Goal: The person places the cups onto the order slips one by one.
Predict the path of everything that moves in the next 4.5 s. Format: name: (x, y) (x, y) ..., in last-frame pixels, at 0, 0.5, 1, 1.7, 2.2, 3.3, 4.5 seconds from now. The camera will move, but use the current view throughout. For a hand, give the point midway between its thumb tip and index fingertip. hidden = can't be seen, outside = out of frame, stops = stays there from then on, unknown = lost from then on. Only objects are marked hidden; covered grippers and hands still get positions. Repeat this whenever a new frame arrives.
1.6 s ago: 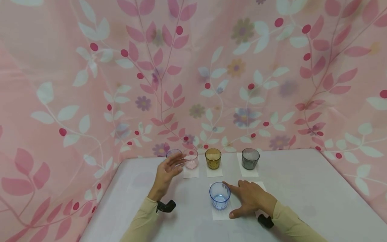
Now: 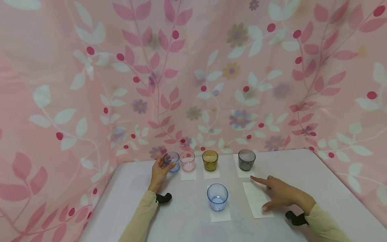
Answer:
blue translucent cup: (172, 161) (172, 161) (172, 161) (167, 159) (171, 150) (238, 171) (262, 192)
left hand: (169, 159) (169, 159) (169, 159) (164, 157) (167, 149) (236, 169) (261, 190)
right hand: (255, 196) (261, 197) (261, 197) (261, 198) (261, 198) (261, 199) (267, 203)

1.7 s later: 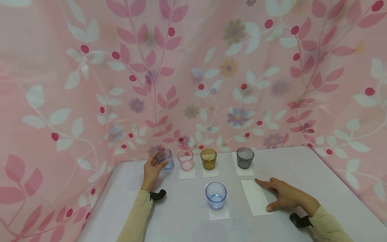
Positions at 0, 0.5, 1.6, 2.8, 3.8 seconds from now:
blue translucent cup: (165, 159) (169, 150) (237, 170) (260, 190) (260, 191)
left hand: (162, 157) (165, 148) (234, 167) (260, 189) (259, 189)

